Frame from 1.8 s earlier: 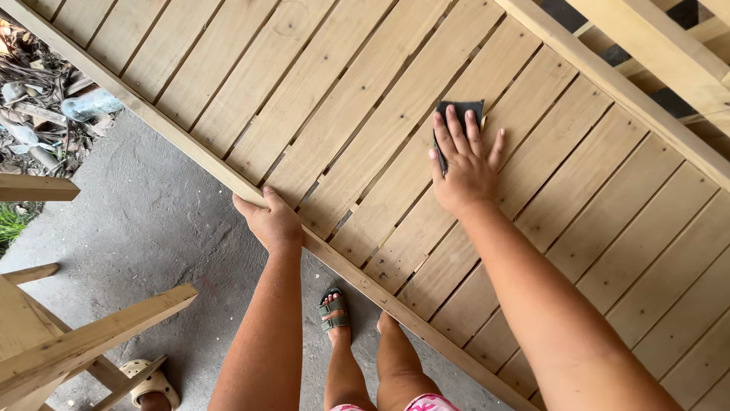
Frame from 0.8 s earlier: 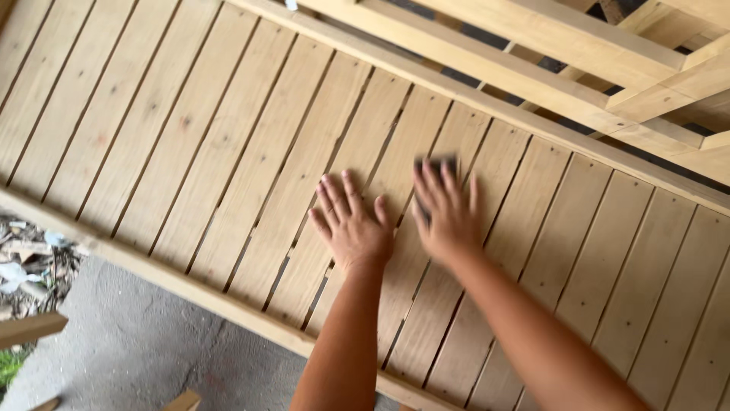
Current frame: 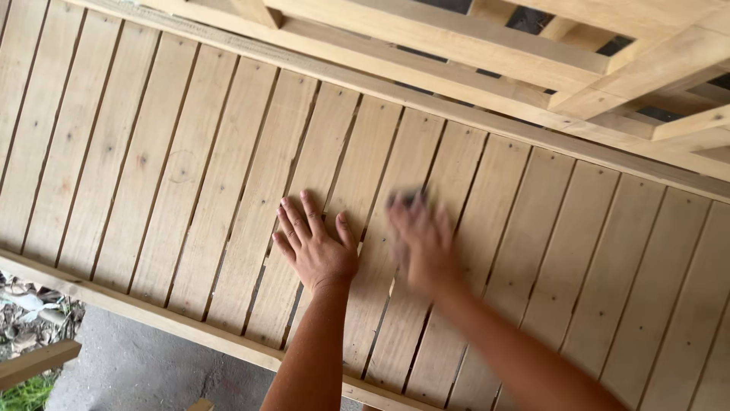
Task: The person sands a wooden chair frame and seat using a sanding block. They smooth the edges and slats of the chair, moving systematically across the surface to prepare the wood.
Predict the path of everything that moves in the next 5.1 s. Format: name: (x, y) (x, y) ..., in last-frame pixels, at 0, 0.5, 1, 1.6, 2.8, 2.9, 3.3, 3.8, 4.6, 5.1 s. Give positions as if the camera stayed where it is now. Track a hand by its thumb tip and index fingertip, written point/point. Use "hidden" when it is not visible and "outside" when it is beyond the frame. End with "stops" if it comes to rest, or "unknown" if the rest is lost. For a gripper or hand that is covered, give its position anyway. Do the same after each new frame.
dark sanding block: (407, 210) (435, 201) (472, 167) (411, 241) (461, 212) (422, 279) (445, 169) (468, 213) (423, 226) (489, 251)
left hand: (339, 214)/(300, 192) (335, 213)/(296, 191) (335, 211)/(295, 189) (334, 206)/(295, 182) (333, 212)/(294, 188) (333, 211)/(294, 188) (331, 213)/(292, 189) (332, 206)/(292, 184) (415, 260)/(434, 254) (482, 279)/(505, 254)
right hand: (391, 243)/(392, 200) (411, 241)/(414, 200) (437, 202)/(443, 167) (388, 288)/(387, 250) (428, 246)/(441, 204) (405, 303)/(410, 262) (403, 212)/(413, 173) (434, 251)/(439, 220) (550, 321)/(586, 303) (551, 276)/(599, 255)

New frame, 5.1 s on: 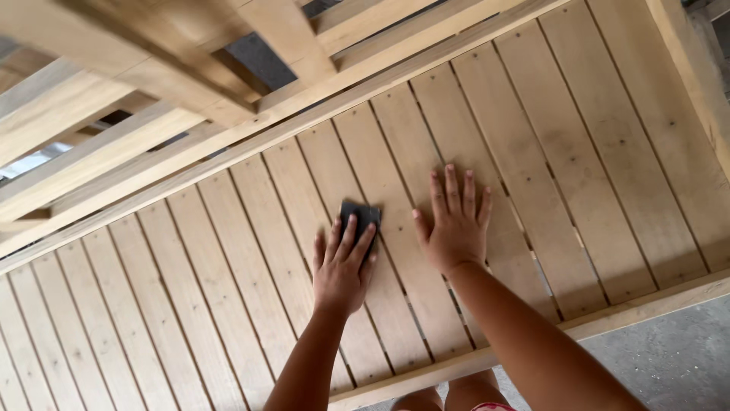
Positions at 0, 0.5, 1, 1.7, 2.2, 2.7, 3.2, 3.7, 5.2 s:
dark sanding block: (359, 224) (379, 168) (378, 143) (365, 228) (418, 134) (436, 169) (417, 278) (438, 251) (542, 91)
left hand: (374, 248)/(371, 217) (391, 206)/(391, 172) (394, 181)/(392, 148) (379, 254)/(385, 221) (434, 176)/(439, 141) (451, 206)/(458, 168) (439, 302)/(439, 265) (461, 272)/(462, 231) (540, 134)/(556, 97)
right hand: (413, 206)/(434, 162) (427, 206)/(437, 169) (428, 201)/(437, 167) (427, 202)/(437, 167) (440, 196)/(457, 157) (496, 194)/(510, 153) (529, 180)/(549, 141) (525, 184)/(548, 144) (520, 185)/(556, 153)

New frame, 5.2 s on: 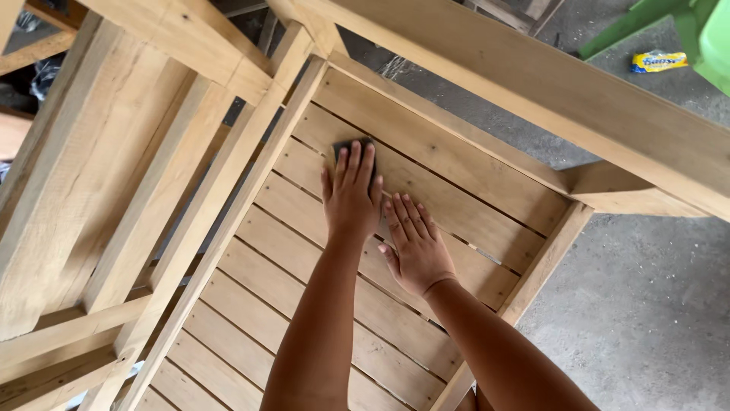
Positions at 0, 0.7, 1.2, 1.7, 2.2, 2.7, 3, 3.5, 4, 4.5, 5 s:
dark sanding block: (354, 156) (386, 213) (386, 219) (392, 235) (404, 215) (417, 197) (395, 252) (542, 143) (553, 138) (563, 159) (521, 151)
left hand: (377, 185)/(367, 153) (401, 234)/(399, 203) (399, 235)/(401, 205) (404, 256)/(410, 226) (420, 247)/(422, 214) (438, 221)/(437, 186) (425, 253)/(408, 224) (583, 168)/(545, 148) (587, 163)/(549, 143) (584, 168)/(543, 145) (549, 163)/(521, 144)
right hand: (382, 241)/(392, 199) (422, 218)/(455, 180) (416, 222)/(448, 183) (430, 218)/(451, 182) (442, 225)/(452, 185) (452, 241)/(449, 192) (525, 236)/(504, 212) (603, 109)/(577, 112) (604, 93)/(573, 104) (563, 100)/(520, 113) (537, 93)/(506, 93)

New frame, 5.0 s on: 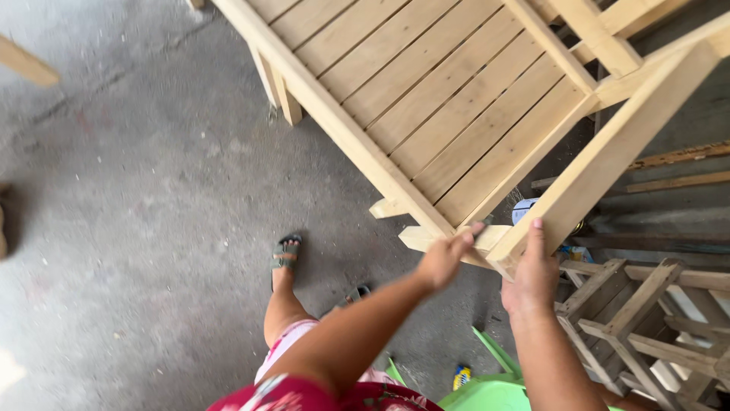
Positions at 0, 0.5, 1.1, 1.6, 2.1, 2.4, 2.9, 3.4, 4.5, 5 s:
dark sanding block: (482, 225) (469, 229) (534, 216) (475, 220) (466, 226) (461, 231) (454, 231) (405, 284) (463, 265) (474, 250)
left hand: (472, 239)/(483, 230) (476, 236)/(488, 227) (499, 229)/(512, 218) (506, 213)/(502, 219) (463, 229)/(473, 227) (461, 236)/(469, 228) (448, 232)/(455, 232) (418, 262)/(408, 267) (459, 195)/(449, 199) (464, 193)/(449, 196)
right hand: (542, 222)/(531, 219) (551, 226)/(544, 219) (553, 225)/(544, 219) (547, 225)/(562, 219) (541, 225)/(543, 220) (535, 228)/(540, 228) (532, 224)/(538, 217) (452, 267)/(415, 261) (466, 261)/(479, 233) (460, 259)/(477, 236)

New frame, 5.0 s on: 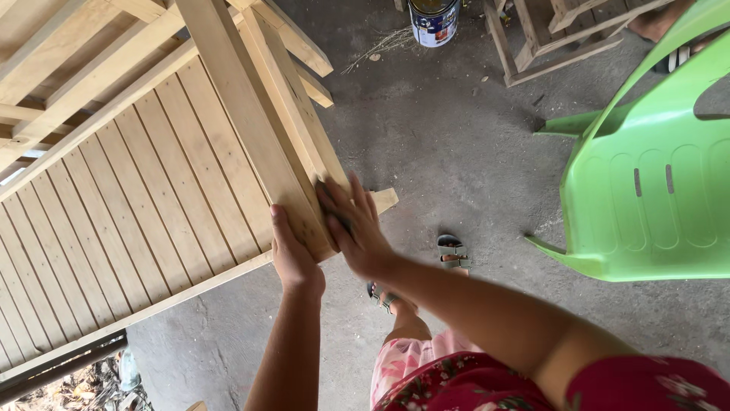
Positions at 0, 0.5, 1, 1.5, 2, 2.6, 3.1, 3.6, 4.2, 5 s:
dark sanding block: (335, 209) (333, 209) (359, 219) (369, 213) (373, 217) (373, 215) (357, 230) (349, 257) (375, 217) (377, 211)
left hand: (271, 211)/(293, 201) (269, 211)/(293, 202) (266, 218)/(286, 207) (265, 224)/(284, 211) (268, 231)/(289, 215) (265, 237)/(291, 220) (268, 231)/(287, 215) (271, 227)/(294, 213) (287, 213)/(324, 211) (306, 200)/(334, 194)
right hand: (336, 230)/(325, 200) (331, 218)/(319, 192) (355, 217)/(346, 195) (362, 213)/(358, 199) (367, 213)/(364, 199) (366, 217)/(361, 200) (351, 234)/(350, 208) (356, 216)/(333, 227) (364, 200)/(347, 213) (355, 204)/(341, 216)

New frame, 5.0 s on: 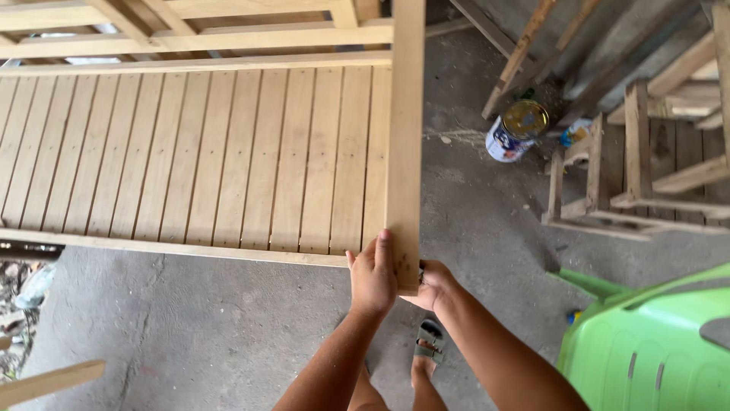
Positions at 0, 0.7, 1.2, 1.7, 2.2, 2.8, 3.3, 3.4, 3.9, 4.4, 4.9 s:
dark sanding block: (421, 273) (342, 265) (291, 259) (251, 246) (263, 246) (220, 232) (173, 205) (232, 194) (161, 167) (188, 133) (278, 105)
left hand: (381, 233)/(396, 238) (387, 222)/(395, 224) (298, 260)/(297, 251) (266, 260)/(266, 231) (278, 256)/(275, 228) (230, 239)/(236, 225) (201, 198)/(182, 183) (252, 197)/(239, 175) (196, 158)/(179, 139) (214, 140)/(199, 116) (295, 113)/(289, 96)
right hand: (407, 256)/(385, 260) (374, 258)/(362, 264) (345, 267)/(336, 270) (306, 190)/(312, 163) (305, 184)/(323, 155) (303, 184)/(322, 156) (295, 183)/(312, 153) (293, 182)/(311, 153) (299, 184)/(317, 156) (300, 145)/(333, 128) (293, 139)/(321, 117)

